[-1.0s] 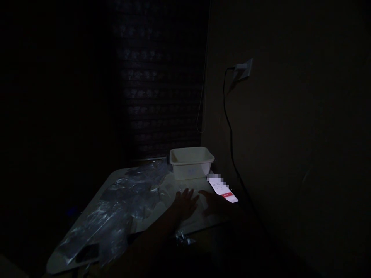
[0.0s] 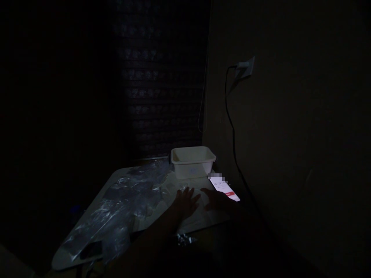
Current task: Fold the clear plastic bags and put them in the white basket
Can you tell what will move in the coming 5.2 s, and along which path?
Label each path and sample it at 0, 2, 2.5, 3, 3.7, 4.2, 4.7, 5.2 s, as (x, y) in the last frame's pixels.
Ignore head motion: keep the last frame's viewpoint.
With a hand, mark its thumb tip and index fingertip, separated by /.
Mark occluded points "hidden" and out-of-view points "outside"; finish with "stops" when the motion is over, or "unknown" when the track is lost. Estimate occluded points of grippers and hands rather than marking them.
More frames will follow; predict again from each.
clear plastic bag: (196, 207) (189, 206) (187, 207) (189, 206) (189, 205) (189, 205) (185, 204) (183, 206)
left hand: (197, 205)/(200, 196) (173, 189)/(170, 194) unknown

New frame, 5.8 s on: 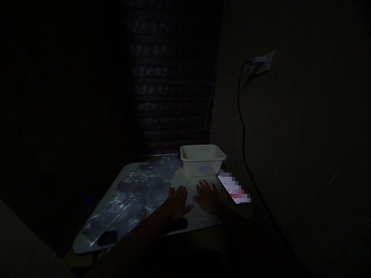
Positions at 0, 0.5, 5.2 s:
left hand: (193, 206)/(189, 192) (194, 205)/(188, 191) (187, 204)/(188, 202)
right hand: (194, 198)/(196, 187) (196, 198)/(196, 188) (214, 192)/(213, 187)

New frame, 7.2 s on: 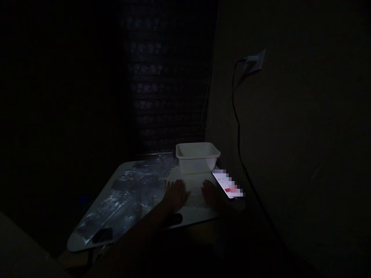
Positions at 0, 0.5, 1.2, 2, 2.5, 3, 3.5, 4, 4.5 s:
clear plastic bag: (195, 196) (194, 197) (200, 196) (196, 197) (197, 196) (202, 197) (205, 196) (189, 190) (188, 196)
left hand: (189, 194)/(186, 185) (193, 197)/(189, 187) (195, 191)/(193, 182) (193, 194)/(187, 184) (188, 191)/(184, 183) (195, 209)/(196, 209) (196, 197)/(196, 200) (179, 175)/(184, 180) (183, 185)/(183, 186)
right hand: (203, 192)/(199, 188) (195, 195)/(195, 186) unknown

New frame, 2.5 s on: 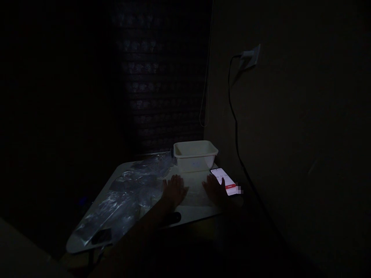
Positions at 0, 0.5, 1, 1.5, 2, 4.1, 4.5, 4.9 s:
clear plastic bag: (196, 194) (201, 195) (204, 194) (188, 189) (187, 194) (193, 193) (187, 196) (184, 196)
left hand: (187, 190)/(183, 182) (194, 207)/(195, 207) (194, 195)/(194, 198) (177, 174)/(182, 178) (181, 184)/(182, 184) (185, 197)/(184, 187) unknown
right hand: (206, 187)/(202, 183) (209, 185)/(202, 179) (212, 179)/(203, 175) (206, 177)/(193, 186) (204, 185)/(198, 188) unknown

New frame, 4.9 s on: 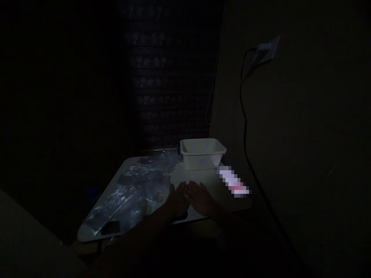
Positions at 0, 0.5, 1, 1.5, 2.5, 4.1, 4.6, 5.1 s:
clear plastic bag: (190, 193) (191, 193) (194, 192) (196, 192) (194, 189) (193, 179) (192, 177) (191, 183)
left hand: (190, 199)/(189, 187) (189, 197)/(187, 187) (190, 197)/(187, 186) (191, 197)/(187, 186) (194, 193)/(190, 187) (187, 180)/(187, 179) (186, 181)/(186, 180) (182, 181)/(186, 179)
right hand: (186, 197)/(186, 187) (190, 196)/(190, 185) (196, 193)/(197, 184) (204, 192)/(204, 184) (201, 181)/(201, 181) (193, 183)/(194, 184) unknown

